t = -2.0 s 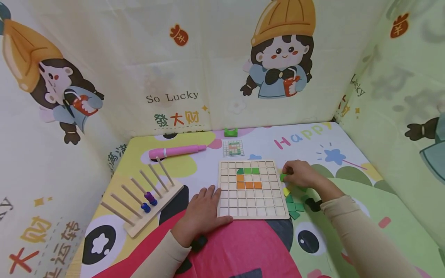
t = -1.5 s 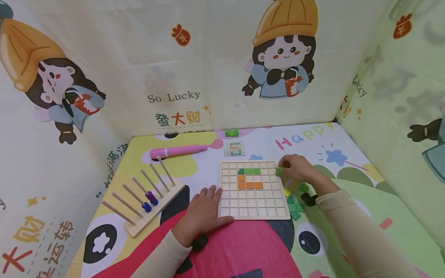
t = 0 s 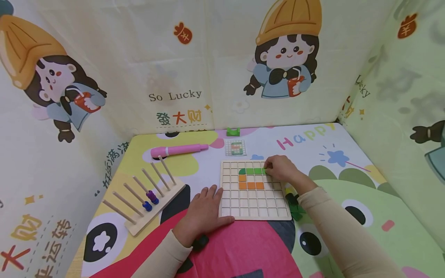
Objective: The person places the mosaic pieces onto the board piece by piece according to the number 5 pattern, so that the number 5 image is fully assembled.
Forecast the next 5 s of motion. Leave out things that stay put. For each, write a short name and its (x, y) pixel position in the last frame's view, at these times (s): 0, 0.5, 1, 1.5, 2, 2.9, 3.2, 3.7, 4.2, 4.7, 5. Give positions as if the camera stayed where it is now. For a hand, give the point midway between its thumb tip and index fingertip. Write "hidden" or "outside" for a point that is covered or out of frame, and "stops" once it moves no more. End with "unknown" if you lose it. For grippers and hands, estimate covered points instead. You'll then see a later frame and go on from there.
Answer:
yellow mosaic tile: (289, 192) (289, 192) (289, 191) (287, 189) (288, 188) (279, 180) (273, 182) (268, 185) stops
right hand: (267, 170) (285, 185) (290, 195) (291, 192) (289, 193) (276, 184) (272, 185) (266, 186) (265, 185) (277, 179) (294, 181)

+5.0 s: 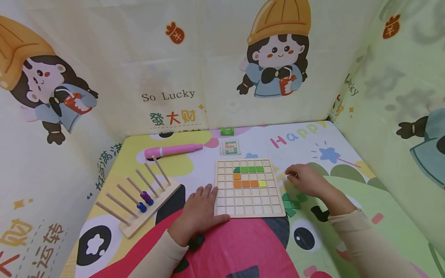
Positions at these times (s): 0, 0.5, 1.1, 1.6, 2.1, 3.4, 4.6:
green square tile: hidden hidden (295, 192) (275, 188) (264, 190) stops
right hand: (287, 178) (305, 202) (300, 194) (278, 188) (266, 189) (285, 178) (296, 175)

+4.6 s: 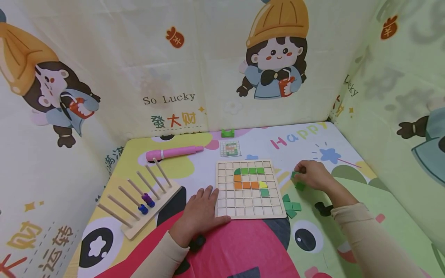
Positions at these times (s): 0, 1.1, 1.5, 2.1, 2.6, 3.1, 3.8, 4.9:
green square tile: (295, 175) (265, 199) stops
green quarter-circle tile: (286, 198) (286, 198) (286, 198) (286, 198) (286, 198) (288, 198) (289, 199) (268, 207)
right hand: (296, 176) (268, 200) (267, 202) (282, 192) (289, 201) (289, 202) (290, 202) (275, 213)

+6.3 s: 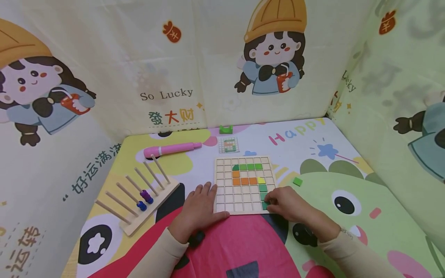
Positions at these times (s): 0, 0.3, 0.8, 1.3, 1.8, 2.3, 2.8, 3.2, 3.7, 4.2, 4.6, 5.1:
green square tile: (294, 203) (294, 203) (294, 203) (295, 201) (284, 198) (260, 203) (256, 207) stops
right hand: (267, 209) (281, 195) (295, 204) (296, 206) (286, 199) (261, 204) (258, 208) (257, 209) (270, 197) (289, 204) (289, 208) (286, 200)

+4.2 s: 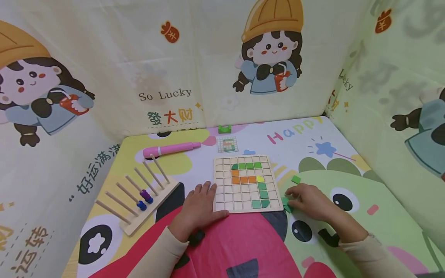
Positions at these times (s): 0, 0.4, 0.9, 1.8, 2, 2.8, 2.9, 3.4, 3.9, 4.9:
green square tile: (285, 201) (285, 200) (284, 193) (246, 203) stops
green quarter-circle tile: (289, 208) (289, 208) (289, 208) (289, 208) (289, 208) (289, 208) (289, 208) (289, 208) (287, 207) (266, 193)
right hand: (288, 202) (288, 206) (285, 198) (248, 204) (248, 205) (247, 205) (251, 203) (284, 196) (288, 214) (266, 197)

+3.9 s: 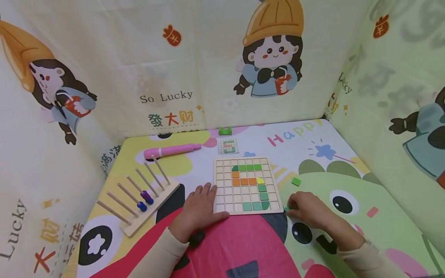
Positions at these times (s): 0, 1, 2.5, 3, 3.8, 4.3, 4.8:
green quarter-circle tile: (287, 208) (267, 195) (239, 208) stops
light green square tile: (296, 181) (296, 181) (296, 181) (296, 181) (295, 182) (294, 182) (270, 188)
right hand: (289, 215) (266, 199) (238, 205) (262, 197) (299, 185) (297, 184) (272, 188)

